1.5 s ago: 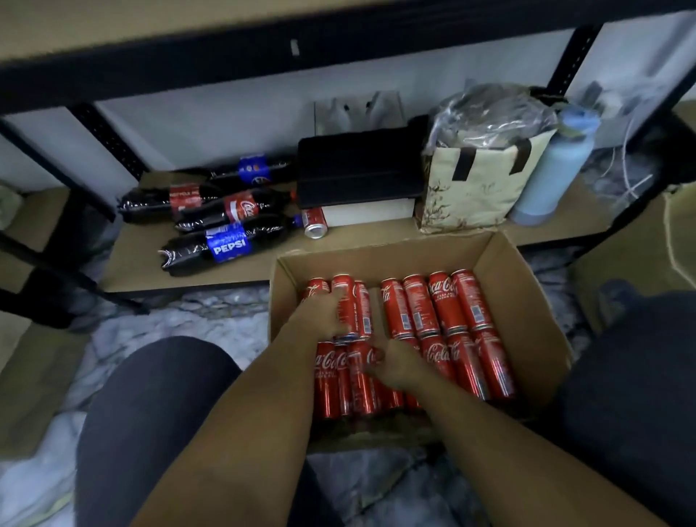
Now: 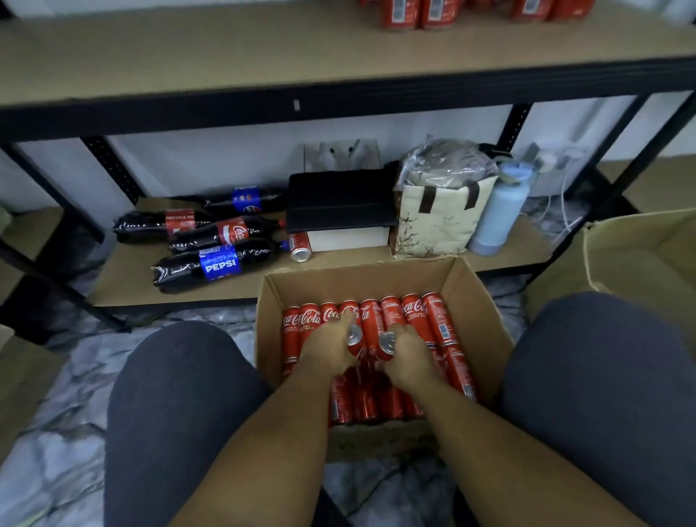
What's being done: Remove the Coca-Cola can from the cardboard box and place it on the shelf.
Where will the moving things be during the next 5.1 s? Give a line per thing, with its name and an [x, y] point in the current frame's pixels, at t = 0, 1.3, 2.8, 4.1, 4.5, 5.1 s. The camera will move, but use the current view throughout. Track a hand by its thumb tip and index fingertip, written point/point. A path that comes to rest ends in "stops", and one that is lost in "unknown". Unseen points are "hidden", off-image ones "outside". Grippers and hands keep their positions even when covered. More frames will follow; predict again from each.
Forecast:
red Coca-Cola can: [355, 347] [353, 160] outside stops
red Coca-Cola can: [385, 351] [402, 156] outside outside stops
left hand: [357, 364]/[354, 327] [361, 142]/[351, 87] outside [313, 19]/outside [313, 22]/[307, 0] [305, 81]/[305, 88]
right hand: [375, 365]/[389, 328] [401, 115]/[413, 73] outside [332, 15]/[336, 5] [333, 22]/[338, 18] [313, 83]/[309, 76]

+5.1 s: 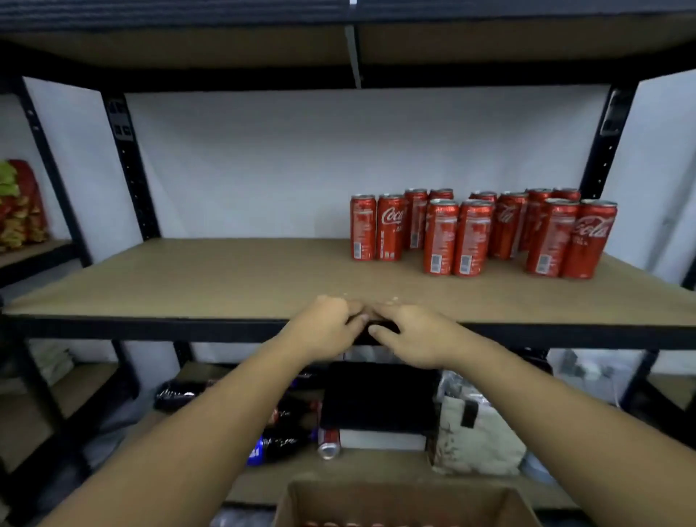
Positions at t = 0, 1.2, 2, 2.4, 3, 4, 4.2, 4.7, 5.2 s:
red Coca-Cola can: outside outside outside outside outside [340, 384] [312, 274] [309, 255] [294, 238]
red Coca-Cola can: hidden outside outside outside outside [398, 383] [364, 276] [350, 257] [325, 237]
left hand: [363, 319]/[361, 320] outside outside outside outside [355, 357]/[344, 312] [332, 244]/[325, 212] [327, 268]/[310, 223] [297, 270]/[294, 239]
right hand: [370, 326]/[366, 314] outside outside outside outside [397, 355]/[404, 323] [364, 236]/[368, 214] [340, 259]/[358, 213] [315, 263]/[333, 240]

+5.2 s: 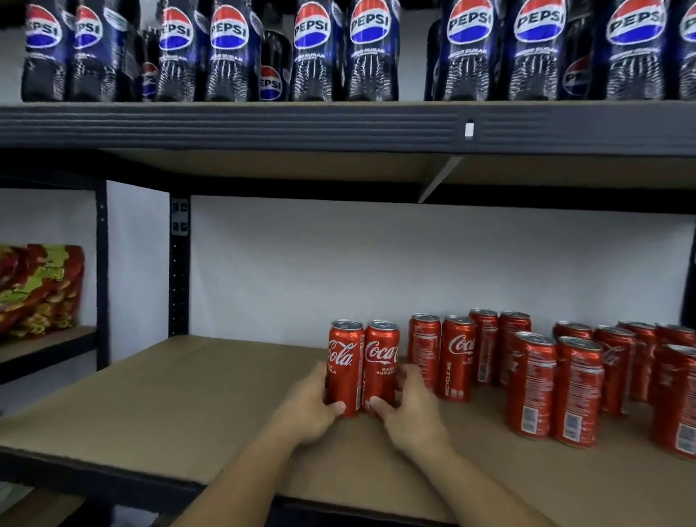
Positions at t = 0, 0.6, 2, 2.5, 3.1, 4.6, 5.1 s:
red Coca-Cola can: [345, 367] [349, 346] [344, 334] stops
red Coca-Cola can: [381, 367] [379, 346] [369, 329] stops
left hand: [343, 408]/[342, 364] [344, 382]/[343, 380] [349, 400]/[342, 395] outside/[360, 497] outside outside outside
right hand: [368, 404]/[390, 372] [372, 380]/[375, 375] [370, 405]/[374, 410] outside/[412, 502] outside outside outside

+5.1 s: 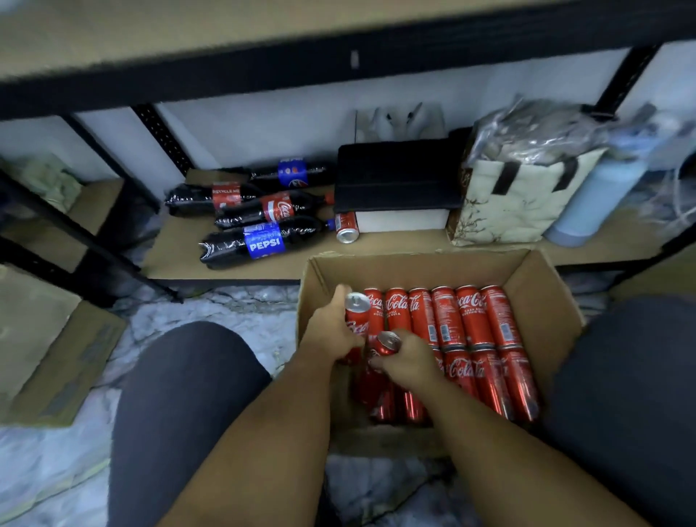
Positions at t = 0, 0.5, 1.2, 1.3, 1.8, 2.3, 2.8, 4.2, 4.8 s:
red Coca-Cola can: [356, 324] [409, 367] [408, 269] [407, 215] outside outside outside outside outside
red Coca-Cola can: [378, 367] [433, 372] [458, 271] [468, 216] outside outside outside stops
left hand: [367, 341]/[353, 303] [412, 388]/[406, 342] [423, 279]/[414, 229] [425, 214]/[415, 149] outside outside outside [333, 41]/[324, 22] [371, 310]/[367, 300]
right hand: [372, 367]/[380, 344] [429, 378]/[438, 337] [444, 271]/[473, 221] [456, 209]/[481, 153] outside outside outside [383, 31]/[385, 20] [385, 321]/[394, 293]

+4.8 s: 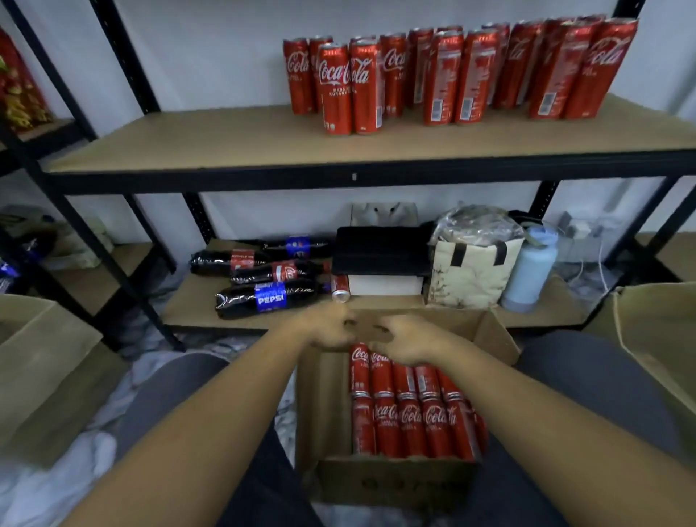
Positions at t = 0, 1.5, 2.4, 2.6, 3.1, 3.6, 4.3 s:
red Coca-Cola can: [360, 369] [339, 362] [337, 395] [335, 380] [318, 290] [224, 83] [248, 104]
red Coca-Cola can: [363, 426] [357, 422] [357, 388] [358, 380] [351, 295] [273, 92] [282, 102]
left hand: [357, 337]/[354, 332] [346, 376]/[334, 340] [343, 407]/[333, 385] [343, 394]/[333, 378] [322, 294]/[325, 268] [219, 42]/[215, 12] [256, 130]/[243, 90]
right hand: [367, 344]/[374, 328] [346, 419]/[359, 397] [355, 403]/[357, 377] [353, 395]/[357, 373] [346, 292]/[353, 262] [258, 43]/[264, 17] [281, 129]/[286, 84]

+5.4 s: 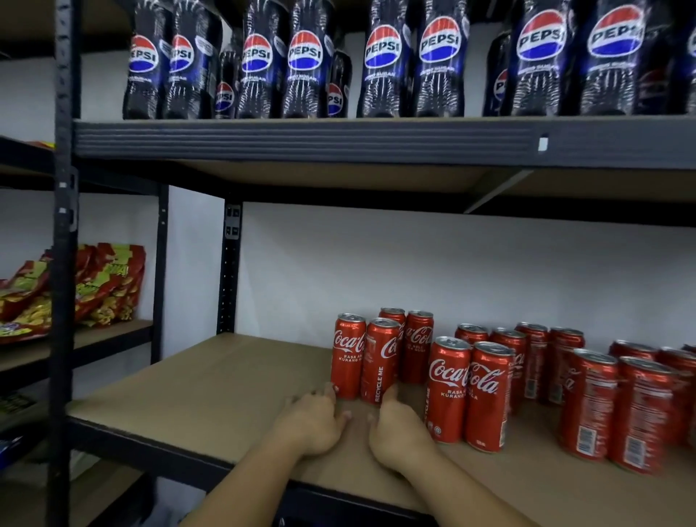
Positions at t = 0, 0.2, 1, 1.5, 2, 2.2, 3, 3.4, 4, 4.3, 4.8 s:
left hand: [349, 410]/[333, 384] [354, 438]/[341, 432] outside outside outside outside outside outside outside outside outside
right hand: [370, 412]/[392, 379] [372, 449]/[384, 440] outside outside outside outside outside outside outside outside outside

